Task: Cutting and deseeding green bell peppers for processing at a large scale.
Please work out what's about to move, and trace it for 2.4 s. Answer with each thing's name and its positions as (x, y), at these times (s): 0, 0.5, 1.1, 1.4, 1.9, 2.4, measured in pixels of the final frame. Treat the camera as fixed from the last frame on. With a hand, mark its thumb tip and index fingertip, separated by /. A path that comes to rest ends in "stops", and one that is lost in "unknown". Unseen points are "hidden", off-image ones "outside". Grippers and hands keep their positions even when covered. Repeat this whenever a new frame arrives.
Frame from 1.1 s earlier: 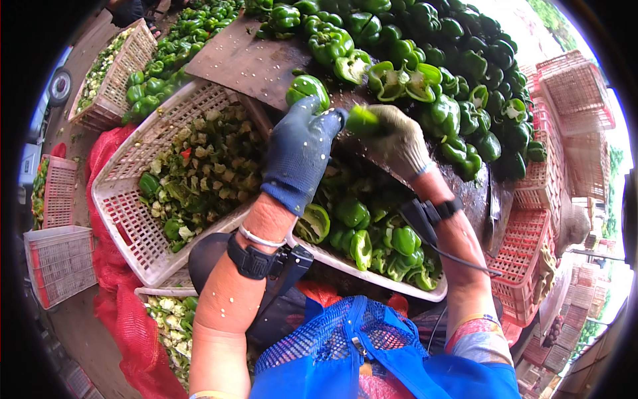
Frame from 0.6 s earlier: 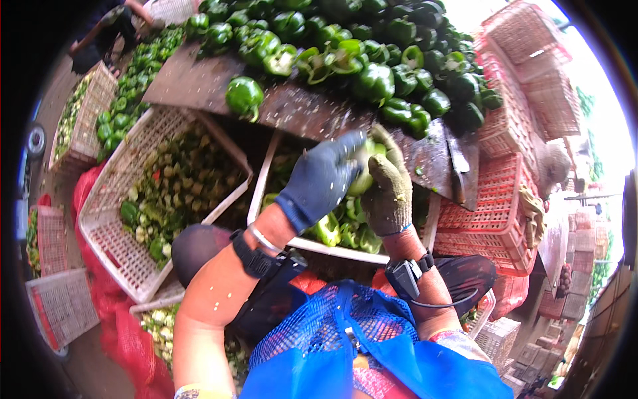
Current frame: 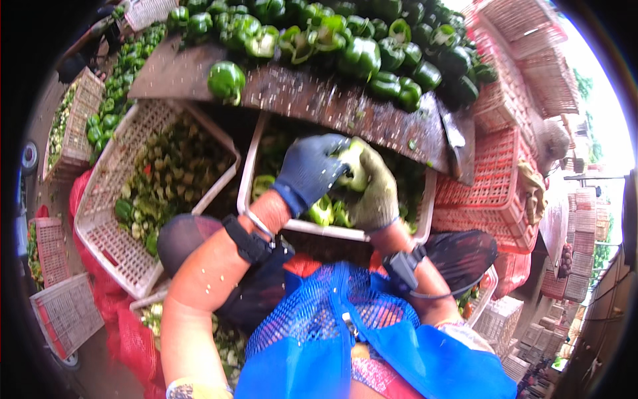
green bell pepper half: (352, 166) (343, 163) (337, 169) hidden hidden hidden
green bell pepper with stem: (226, 81) (226, 81) (226, 81) (227, 82) (293, 106) (367, 158)
left hand: (343, 164)/(345, 142) (328, 162)/(331, 149) (199, 113)/(206, 106) (182, 104)/(162, 94) (287, 104)/(291, 95) (360, 163)/(368, 145)
right hand: (368, 152)/(350, 142) (342, 162)/(336, 140) (342, 165)/(323, 147) (235, 96)/(232, 62) (337, 112)/(331, 87) (378, 184)/(375, 169)

